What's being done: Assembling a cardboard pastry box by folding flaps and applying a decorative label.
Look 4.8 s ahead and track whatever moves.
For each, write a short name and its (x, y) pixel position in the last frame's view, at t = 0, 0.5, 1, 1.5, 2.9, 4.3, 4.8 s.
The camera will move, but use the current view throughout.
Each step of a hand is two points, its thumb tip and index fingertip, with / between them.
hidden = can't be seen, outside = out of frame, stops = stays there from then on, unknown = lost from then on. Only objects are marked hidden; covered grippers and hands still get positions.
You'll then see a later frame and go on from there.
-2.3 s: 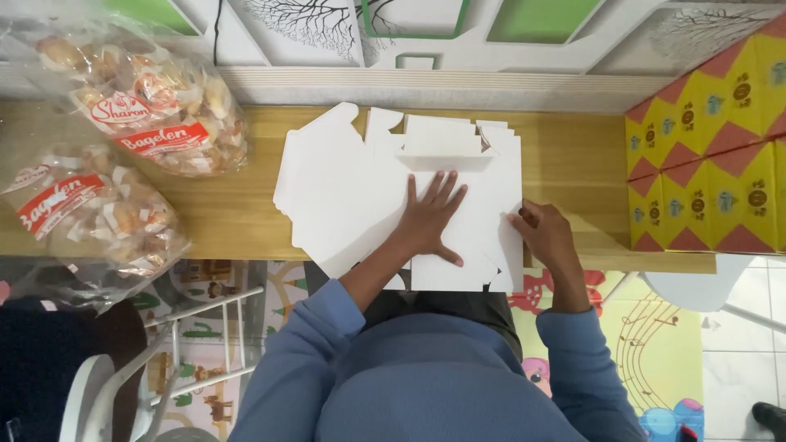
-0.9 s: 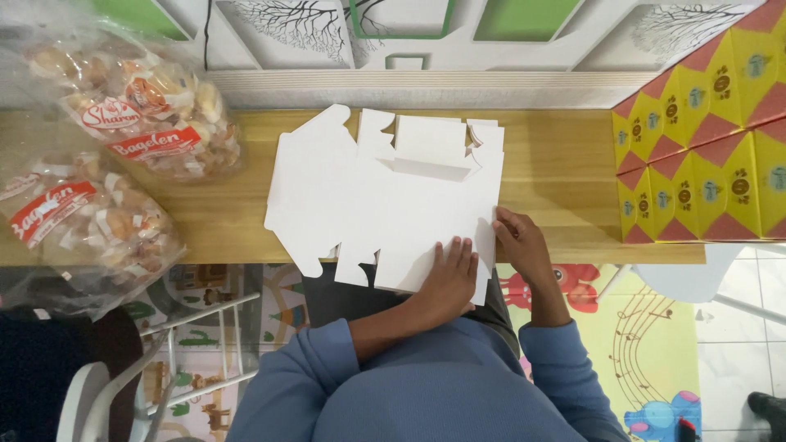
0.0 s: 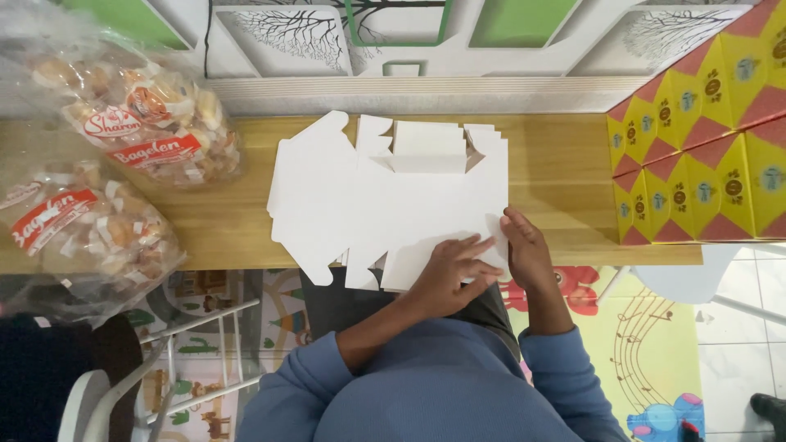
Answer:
left hand: (493, 277)/(501, 271) (505, 255)/(470, 210) (493, 251)/(467, 210) (482, 248)/(464, 208) (476, 255)/(458, 211) (495, 240)/(496, 205) (465, 245)/(462, 174)
right hand: (510, 219)/(507, 209) (531, 224)/(501, 217) (522, 227)/(491, 219) (509, 227)/(489, 215) (479, 245)/(480, 216) (500, 198)/(492, 191) (499, 194)/(494, 186)

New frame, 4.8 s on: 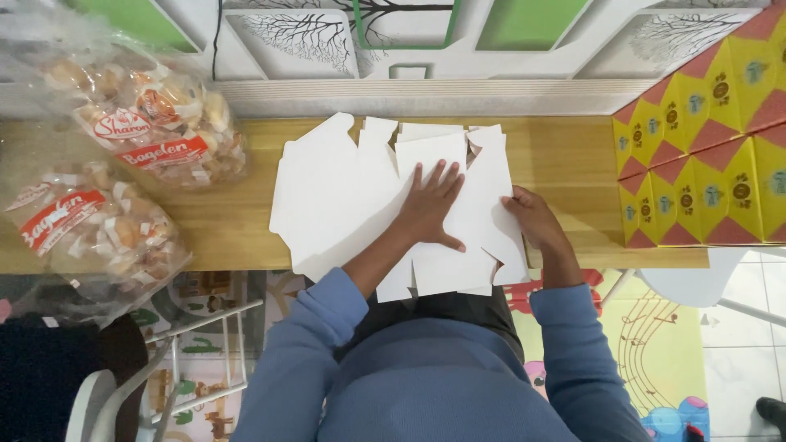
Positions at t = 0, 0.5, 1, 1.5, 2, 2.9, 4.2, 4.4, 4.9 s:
left hand: (468, 249)/(463, 178) (468, 252)/(462, 176) (454, 240)/(458, 179) (459, 212)/(451, 173) (460, 243)/(452, 173) (463, 242)/(450, 172) (464, 227)/(466, 200) (465, 228)/(467, 200) (463, 229)/(457, 188)
right hand: (501, 197)/(496, 190) (489, 205)/(487, 180) (448, 223)/(454, 204) (461, 238)/(451, 210) (479, 244)/(486, 237) (468, 178)/(490, 161) (479, 156)/(486, 124) (477, 163)/(475, 140) (487, 200)/(478, 194)

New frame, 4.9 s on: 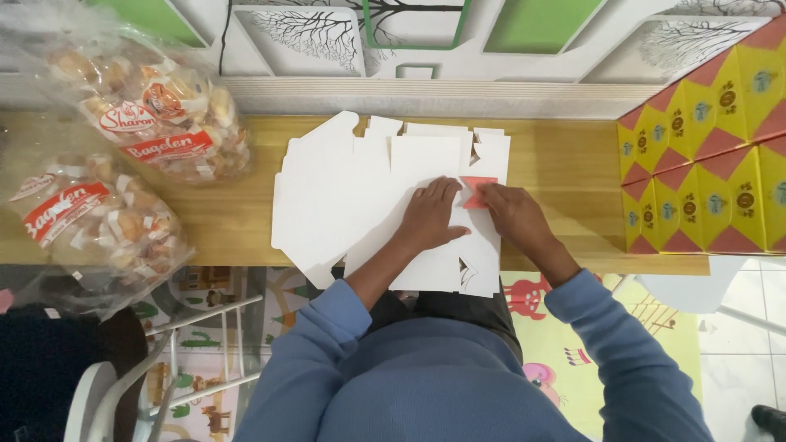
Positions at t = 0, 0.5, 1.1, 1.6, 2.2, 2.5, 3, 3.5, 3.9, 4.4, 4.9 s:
left hand: (464, 229)/(459, 189) (467, 233)/(465, 184) (466, 233)/(464, 182) (467, 228)/(464, 183) (449, 243)/(459, 236) (449, 247)/(459, 239) (450, 255)/(455, 245) (453, 266)/(462, 247) (464, 272)/(464, 244) (469, 297)/(461, 249) (389, 321)/(393, 253)
right hand: (488, 202)/(480, 195) (487, 203)/(469, 185) (498, 202)/(492, 194) (523, 229)/(521, 203) (504, 295)/(492, 269) (493, 261)/(482, 252) (480, 241)/(492, 238) (472, 238)/(504, 213) (470, 243)/(508, 216) (490, 238)/(513, 212) (480, 225)/(484, 197)

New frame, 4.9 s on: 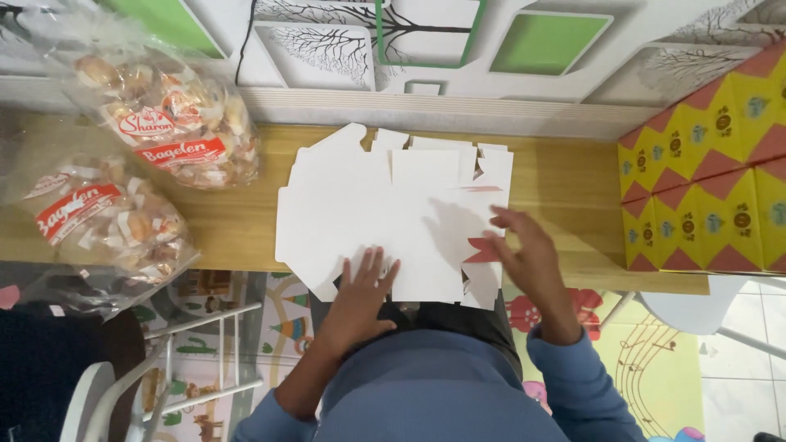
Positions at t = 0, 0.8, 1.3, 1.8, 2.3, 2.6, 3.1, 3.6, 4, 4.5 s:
white die-cut cardboard pastry box blank with red and yellow print: (388, 223) (429, 214) stops
left hand: (392, 328)/(400, 260) (426, 285)/(433, 271) (421, 266)/(424, 260) (421, 248)/(414, 249) (418, 247)/(410, 249) (416, 247)/(408, 249) (422, 244)/(408, 218) (443, 265)/(423, 215) (439, 236)/(421, 197) (429, 231)/(409, 192)
right hand: (487, 236)/(492, 208) (486, 284)/(466, 266) (458, 280)/(454, 251) (447, 248)/(451, 249) (428, 254)/(442, 235) (441, 255)/(444, 234) (464, 210)/(458, 194) (407, 183)/(408, 148) (408, 169)/(406, 143) (426, 195)/(424, 192)

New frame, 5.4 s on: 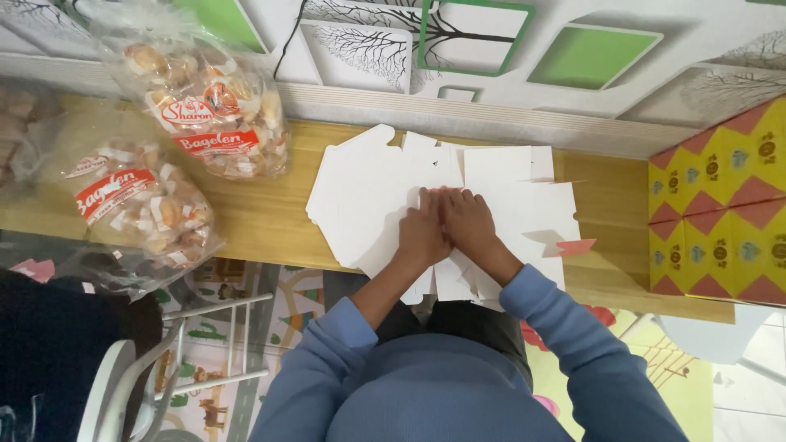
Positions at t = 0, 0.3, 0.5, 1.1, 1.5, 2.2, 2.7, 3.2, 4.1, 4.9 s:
white die-cut cardboard pastry box blank with red and yellow print: (448, 221) (449, 222) (450, 222) (445, 221) (445, 222) (444, 224) (443, 226) (443, 232) stops
left hand: (450, 239)/(436, 193) (447, 238)/(427, 192) (415, 234)/(400, 194) (378, 220)/(363, 189) (377, 219)/(368, 190) (372, 195)/(362, 182) (367, 190)/(366, 192) (363, 197)/(362, 190) (384, 218)/(381, 196) (385, 309)/(386, 268)
right hand: (448, 221)/(446, 197) (461, 216)/(464, 196) (474, 208)/(472, 179) (394, 198)/(386, 162) (402, 206)/(387, 169) (402, 175)/(398, 166) (407, 205)/(393, 194) (404, 231)/(391, 217) (404, 215)/(403, 206) (396, 282)/(392, 258)

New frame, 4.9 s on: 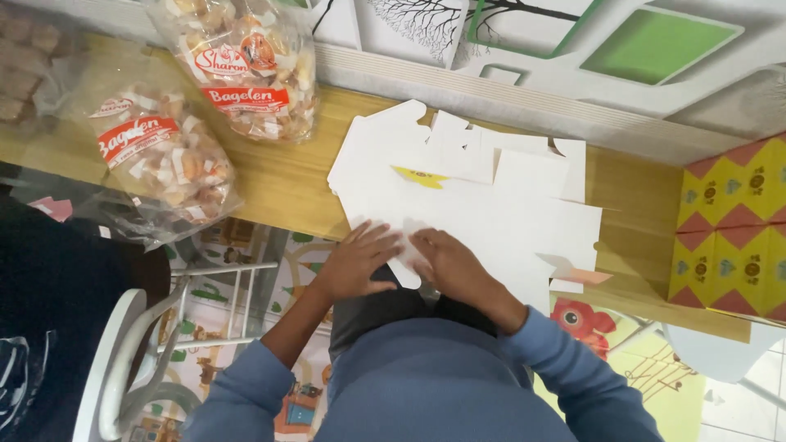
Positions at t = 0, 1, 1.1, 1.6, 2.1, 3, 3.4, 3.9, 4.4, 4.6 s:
white die-cut cardboard pastry box blank with red and yellow print: (462, 221) (459, 218) (460, 218) (461, 219) (461, 218) (458, 214) (467, 214) (482, 224) stops
left hand: (397, 290)/(403, 249) (390, 236)/(392, 226) (389, 235)/(389, 233) (388, 237)/(384, 235) (386, 238)/(383, 234) (374, 269)/(385, 261) (388, 232)/(386, 212) (473, 291)/(479, 261) (479, 294)/(486, 253) (481, 293)/(487, 251)
right hand: (412, 265)/(410, 239) (415, 235)/(423, 218) (415, 235)/(423, 209) (402, 246)/(407, 204) (433, 251)/(439, 204) (473, 156)/(467, 155) (537, 183)/(535, 162) (550, 185)/(583, 168) (548, 184)/(564, 157) (551, 214)/(556, 179)

